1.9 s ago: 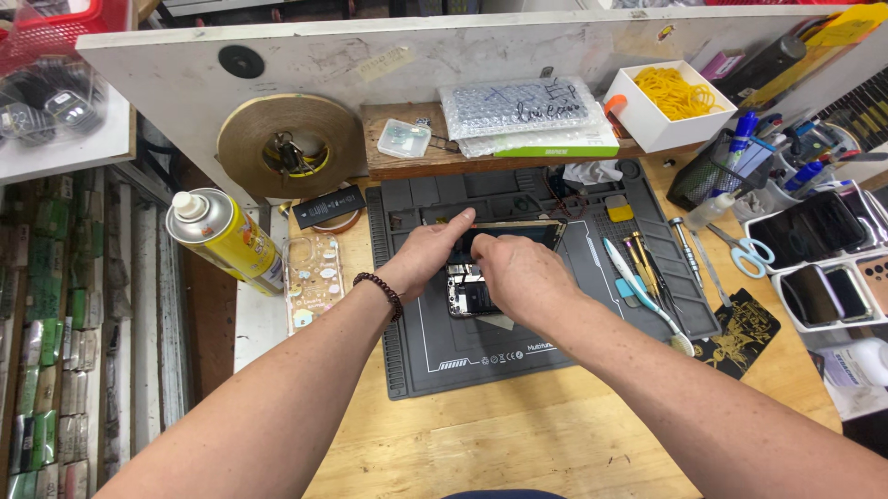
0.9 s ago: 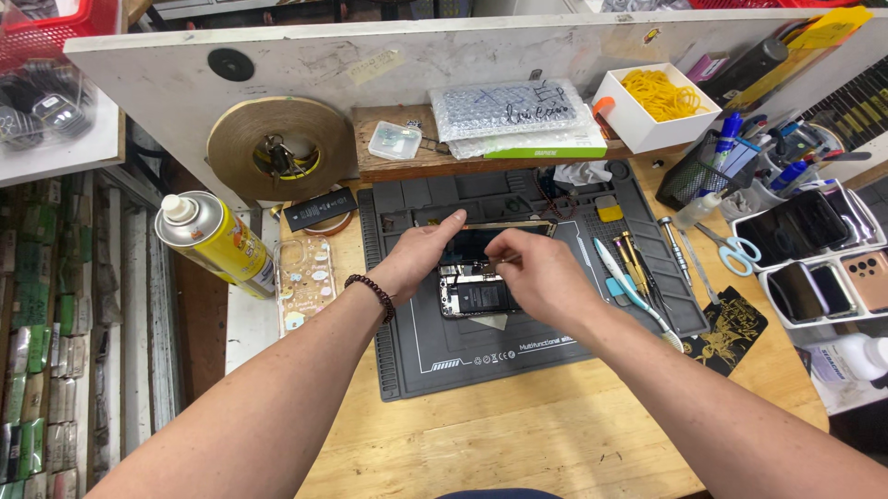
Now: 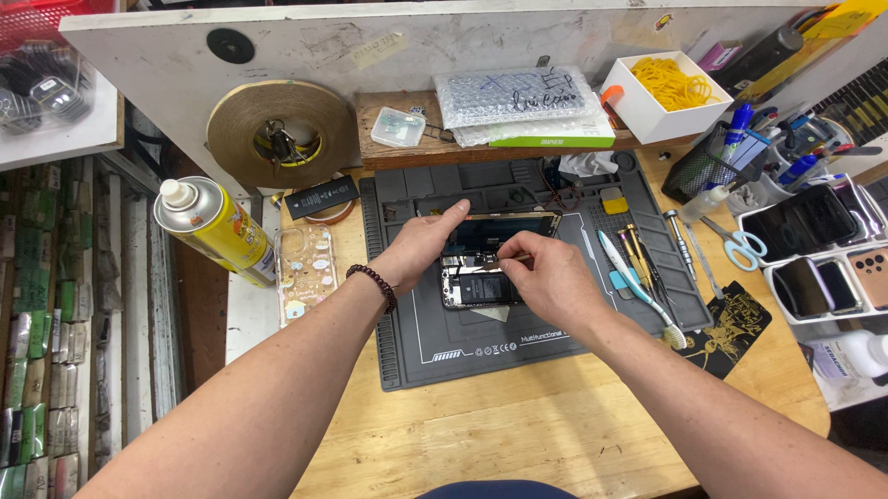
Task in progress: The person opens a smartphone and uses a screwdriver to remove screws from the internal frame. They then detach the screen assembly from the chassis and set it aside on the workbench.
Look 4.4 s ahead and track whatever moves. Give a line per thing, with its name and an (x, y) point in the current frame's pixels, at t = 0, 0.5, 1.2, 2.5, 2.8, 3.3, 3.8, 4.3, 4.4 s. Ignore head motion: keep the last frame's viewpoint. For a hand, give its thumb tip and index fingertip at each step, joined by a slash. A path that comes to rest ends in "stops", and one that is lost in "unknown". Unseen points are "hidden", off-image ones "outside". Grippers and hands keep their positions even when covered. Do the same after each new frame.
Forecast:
gold precision screwdriver: (511, 259) (505, 254) (496, 248) (578, 275) (578, 276) (575, 264) (539, 242) (515, 247) (515, 248)
right hand: (504, 263)/(503, 260) (483, 256)/(495, 253) (497, 251)/(486, 240) (587, 288)/(568, 249) (581, 287)/(566, 247) (580, 271)/(578, 267) (522, 250)/(525, 241) (518, 250)/(514, 239) (514, 252)/(510, 244)

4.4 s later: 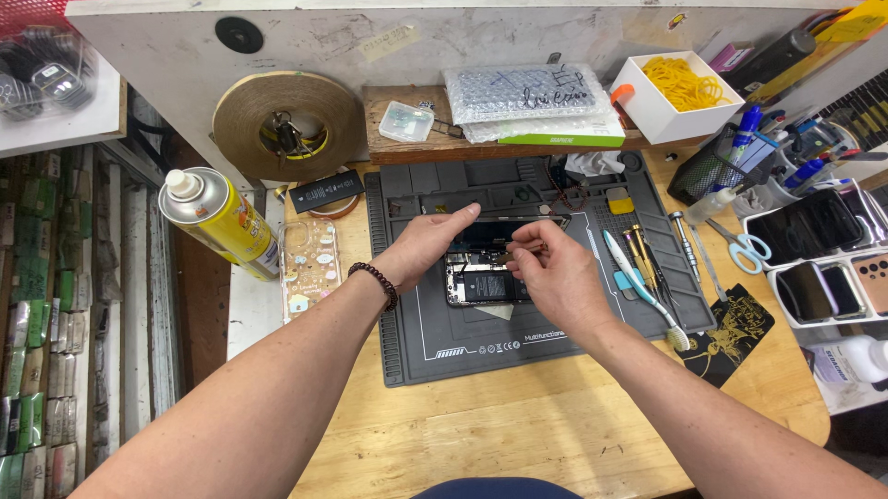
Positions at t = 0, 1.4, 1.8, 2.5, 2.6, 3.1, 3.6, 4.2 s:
smartphone screen assembly: (497, 233) (524, 223) (522, 223) (507, 221) (492, 228) (503, 231) stops
gold precision screwdriver: (519, 247) hidden hidden hidden (512, 245) (618, 254) (587, 275) (583, 281)
right hand: (518, 251)/(514, 242) (478, 247)/(476, 239) (474, 246)/(465, 236) (491, 251)/(484, 238) (505, 250)/(500, 236) (610, 252)/(614, 250) (589, 285)/(593, 262) (588, 294)/(571, 249)

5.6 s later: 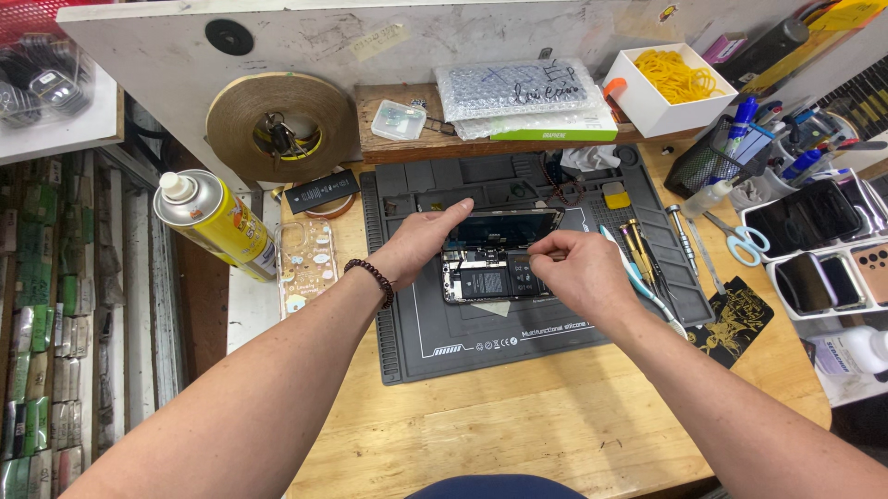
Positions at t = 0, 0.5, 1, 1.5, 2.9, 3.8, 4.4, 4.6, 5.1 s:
gold precision screwdriver: (538, 254) (537, 254) (517, 226) (513, 246) (594, 258) (582, 273) (587, 279) (589, 278) (549, 259)
right hand: (536, 259)/(532, 252) (534, 260)/(530, 258) (506, 239)/(528, 246) (518, 260)/(524, 239) (594, 257)/(593, 257) (588, 285)/(571, 247) (591, 296)/(581, 249) (586, 296)/(588, 262) (555, 261)/(552, 259)

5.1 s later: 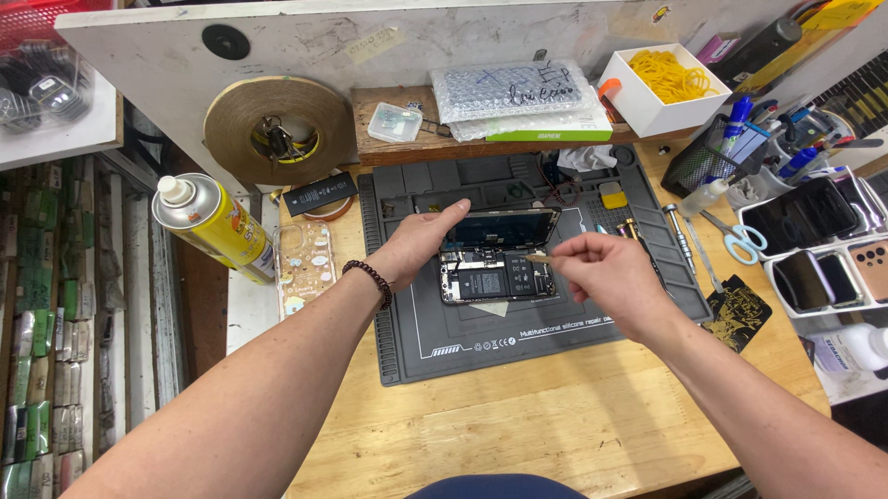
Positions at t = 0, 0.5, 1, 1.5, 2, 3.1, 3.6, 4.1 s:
gold precision screwdriver: (547, 259) (540, 254) (525, 253) (520, 252) hidden hidden (516, 253) (601, 262)
right hand: (553, 261)/(550, 259) (541, 249)/(541, 240) (526, 251)/(522, 235) (519, 252)/(518, 233) (498, 250)/(489, 236) (500, 247)/(497, 241) (516, 257)/(512, 248) (606, 266)/(608, 261)

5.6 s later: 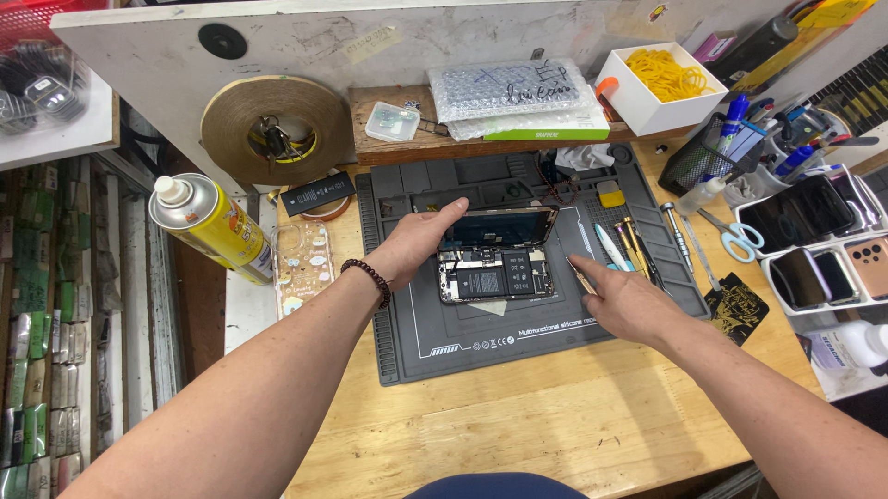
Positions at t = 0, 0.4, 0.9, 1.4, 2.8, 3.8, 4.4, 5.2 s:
smartphone screen assembly: (497, 227) (497, 227) (494, 229) (477, 246) (478, 237) (499, 231) stops
gold precision screwdriver: (586, 283) (585, 282) (586, 282) (562, 277) hidden (582, 276) (519, 276) (594, 258)
left hand: (463, 203)/(448, 222) (464, 202)/(450, 221) (459, 208)/(457, 227) (436, 230)/(440, 248) (441, 217)/(442, 238) (469, 207)/(459, 228) (468, 205)/(460, 228) (468, 205)/(449, 225)
right hand: (593, 300)/(576, 252) (584, 301)/(578, 254) (592, 293)/(588, 276) (565, 286)/(548, 265) (559, 286)/(549, 257) (582, 285)/(581, 266) (521, 279)/(504, 255) (598, 267)/(590, 245)

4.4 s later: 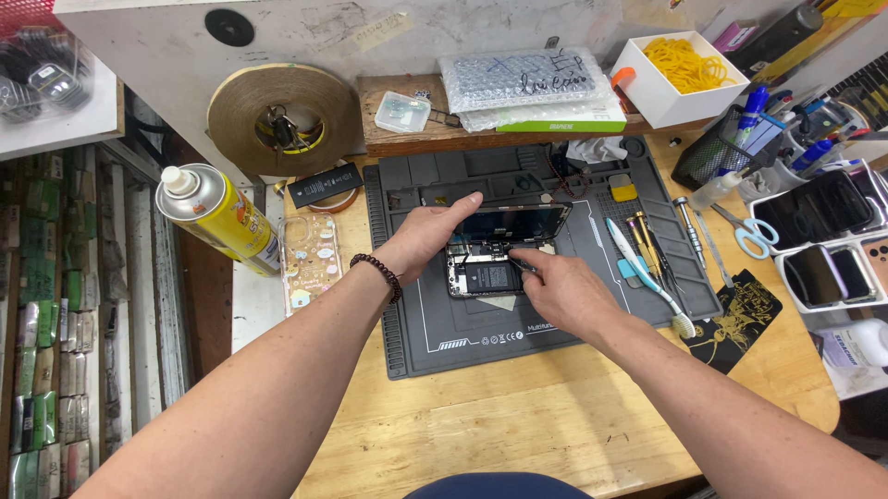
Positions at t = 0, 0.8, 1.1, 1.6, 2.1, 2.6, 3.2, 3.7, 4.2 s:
gold precision screwdriver: (527, 270) (603, 253) (600, 255) (509, 258) (499, 254) (552, 261) (610, 270) (622, 288) (622, 288)
right hand: (529, 273)/(512, 249) (607, 261)/(599, 240) (606, 269)/(602, 258) (496, 267)/(501, 257) (490, 264)/(496, 261) (561, 268)/(563, 265) (621, 270)/(625, 272) (503, 268)/(504, 246) (495, 269)/(493, 241)

